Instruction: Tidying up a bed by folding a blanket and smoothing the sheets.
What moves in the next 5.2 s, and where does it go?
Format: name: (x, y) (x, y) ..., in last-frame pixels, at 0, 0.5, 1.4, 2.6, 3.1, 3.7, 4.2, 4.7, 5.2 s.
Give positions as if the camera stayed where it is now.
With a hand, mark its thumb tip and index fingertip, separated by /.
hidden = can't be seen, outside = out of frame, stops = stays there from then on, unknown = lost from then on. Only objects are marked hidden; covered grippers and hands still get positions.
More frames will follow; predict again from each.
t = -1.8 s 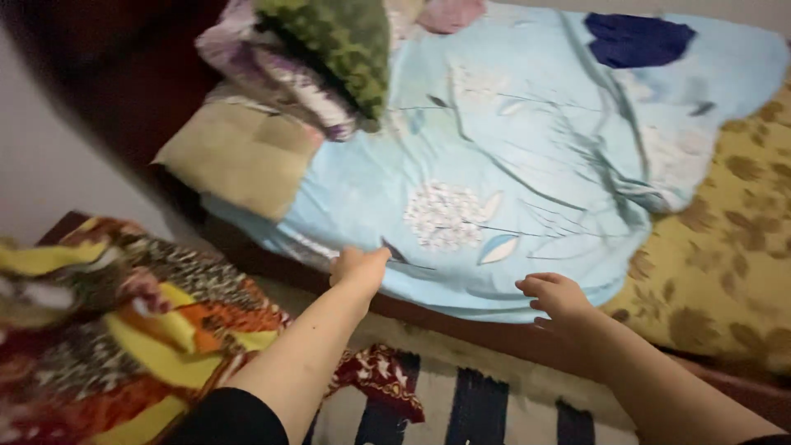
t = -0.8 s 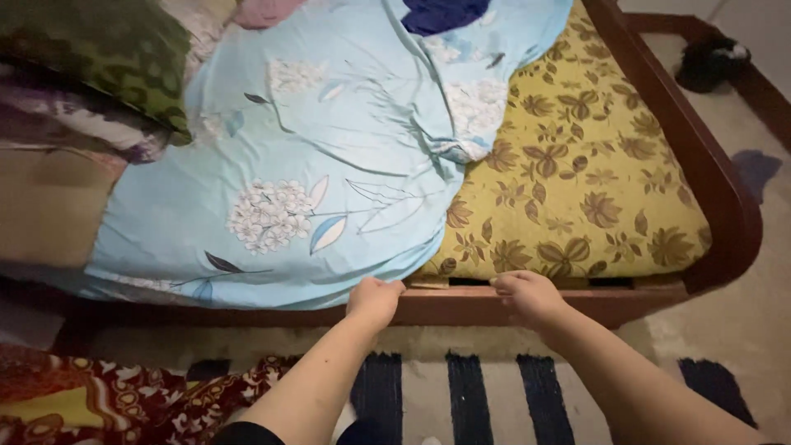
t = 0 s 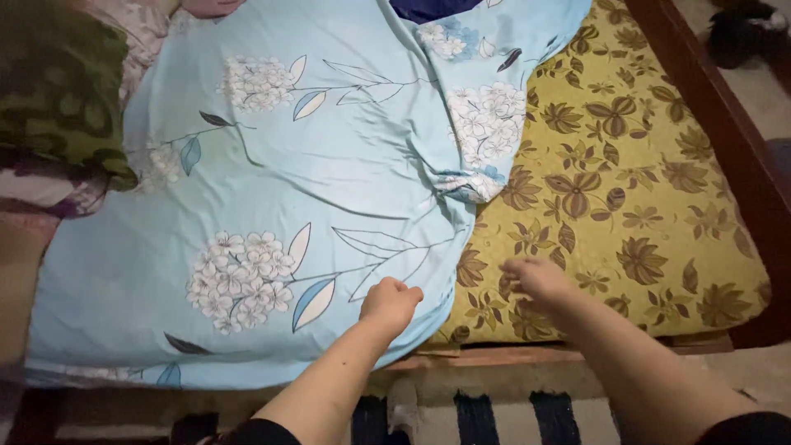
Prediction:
light blue floral bed sheet: (297, 185) (297, 185) (340, 215) (366, 132) (367, 122) (373, 118) (382, 101) (392, 102) (400, 101)
left hand: (418, 294)/(403, 292) (437, 230)/(411, 215) (448, 264)/(428, 250) (478, 227)/(464, 234) (474, 257)/(456, 245) (473, 248)/(467, 227) (574, 233)/(566, 191) (585, 218)/(589, 216) (594, 243)/(607, 240)
right hand: (504, 267)/(500, 274) (491, 209)/(490, 215) (444, 236)/(442, 245) (564, 204)/(542, 228) (608, 183)/(591, 182) (611, 170)/(608, 181) (600, 153)/(560, 171) (655, 191)/(647, 187) (673, 206)/(630, 225)

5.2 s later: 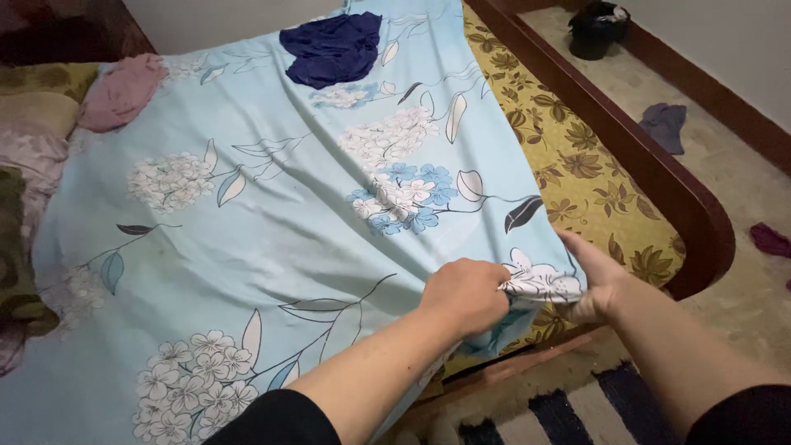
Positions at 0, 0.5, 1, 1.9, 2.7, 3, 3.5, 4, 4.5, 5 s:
light blue floral bed sheet: (278, 216) (277, 218) (266, 213) (276, 199) (278, 210) (283, 205) (284, 205) (286, 199) (309, 177) (406, 165)
left hand: (492, 294)/(505, 286) (470, 312)/(478, 307) (470, 216)/(465, 238) (472, 235)/(479, 252) (511, 268)/(484, 261) (492, 274)/(456, 247) (475, 220)/(479, 229) (490, 219)/(500, 223) (553, 206)/(545, 206) (618, 217)/(611, 206)
right hand: (553, 232)/(528, 258) (549, 232)/(545, 224) (490, 257)/(485, 225) (521, 247)/(475, 288) (548, 200)/(533, 192) (536, 204)/(528, 200) (487, 275)/(474, 251) (526, 233)/(492, 274) (555, 175)/(519, 191) (667, 146)/(650, 147)

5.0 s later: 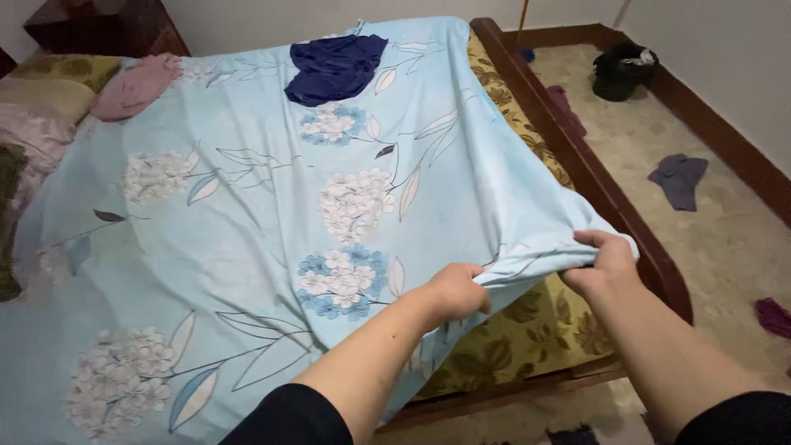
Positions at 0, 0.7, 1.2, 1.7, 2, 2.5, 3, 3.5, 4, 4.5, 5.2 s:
light blue floral bed sheet: (278, 216) (378, 192) (409, 170) (446, 189) (484, 212) (497, 227) (501, 235) (510, 247) (548, 265) (521, 279) (493, 260)
left hand: (486, 308)/(491, 292) (555, 347)/(546, 336) (622, 329)/(608, 289) (645, 305)/(636, 301) (682, 322)/(668, 319) (692, 344)/(674, 337) (669, 335)/(622, 356) (659, 341)/(635, 368) (656, 368)/(644, 369) outside/(642, 444) (658, 345)/(627, 347)
right hand: (577, 232)/(566, 227) (685, 296)/(678, 304) (629, 290)/(623, 292) (687, 266)/(670, 263) (722, 272)/(709, 276) (736, 294)/(757, 306) (731, 294)/(754, 311) (757, 321)/(762, 345) (762, 327)/(764, 353) (722, 355)/(710, 358) (721, 368)/(718, 375)

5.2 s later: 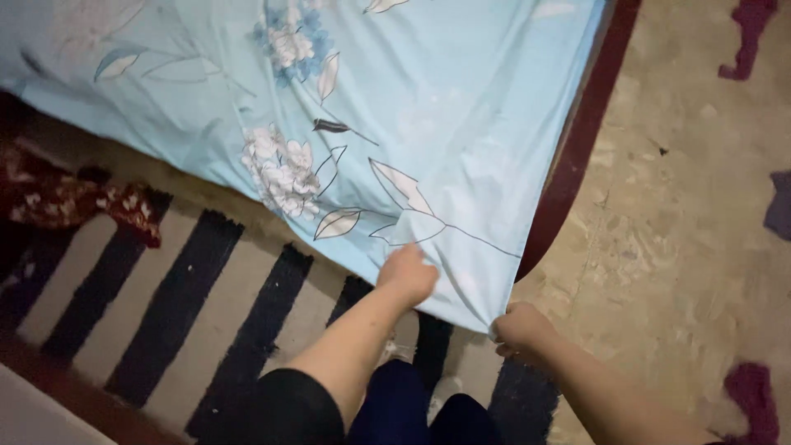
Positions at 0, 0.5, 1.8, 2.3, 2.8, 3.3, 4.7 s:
light blue floral bed sheet: (334, 105) (351, 62) outside outside outside outside outside
left hand: (430, 271)/(416, 259) (466, 240)/(466, 228) (468, 142)/(484, 143) (492, 137)/(512, 148) (508, 130)/(532, 138) (514, 140)/(538, 135) (518, 119)/(542, 140)
right hand: (497, 329)/(492, 332) (513, 341)/(510, 343) (464, 194)/(475, 208) (485, 164)/(505, 181) (496, 150)/(524, 163) (504, 145)/(528, 159) (511, 153)/(508, 157)

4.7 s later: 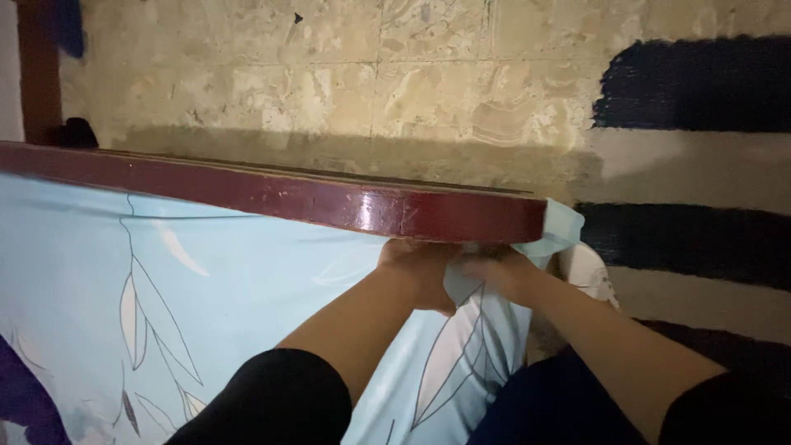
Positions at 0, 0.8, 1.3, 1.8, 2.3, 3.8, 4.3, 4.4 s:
light blue floral bed sheet: (185, 297) (158, 315) (189, 300) stops
left hand: (447, 316)/(459, 249) (439, 324)/(458, 266) (428, 393)/(430, 340) (371, 407)/(345, 350) (428, 214)/(347, 194) outside outside outside
right hand: (464, 265)/(461, 254) (481, 298)/(478, 293) (498, 313)/(505, 321) (370, 301)/(378, 300) (434, 100)/(417, 100) outside outside outside

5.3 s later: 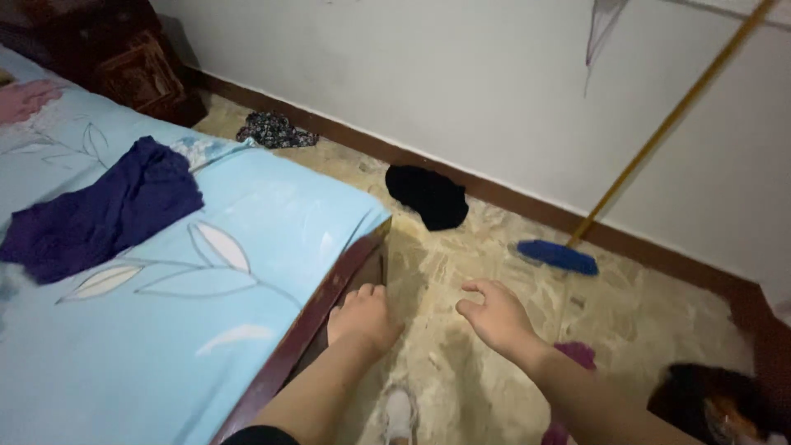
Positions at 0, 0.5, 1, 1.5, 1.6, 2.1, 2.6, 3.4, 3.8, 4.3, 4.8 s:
light blue floral bed sheet: (161, 284) (161, 284) (161, 284) (161, 284) (161, 284) (161, 284) (161, 284) (161, 284) (161, 284) (165, 108) (163, 116)
left hand: (396, 327)/(380, 298) (397, 192)/(381, 185) (380, 139)/(362, 140) (370, 116)/(352, 121) (362, 114)/(346, 120) (330, 100)/(319, 110) (301, 100)/(294, 107) (264, 117)/(258, 118) (255, 126)/(248, 125) (250, 118)/(245, 119) (236, 114)/(239, 116)
right hand: (462, 305)/(467, 286) (442, 177)/(443, 171) (411, 108)/(408, 110) (388, 84)/(383, 87) (381, 81)/(376, 85) (338, 65)/(334, 70) (293, 59)/(286, 65) (257, 92)/(250, 94) (243, 95)/(240, 92) (233, 90)/(234, 89) (239, 99)/(243, 99)

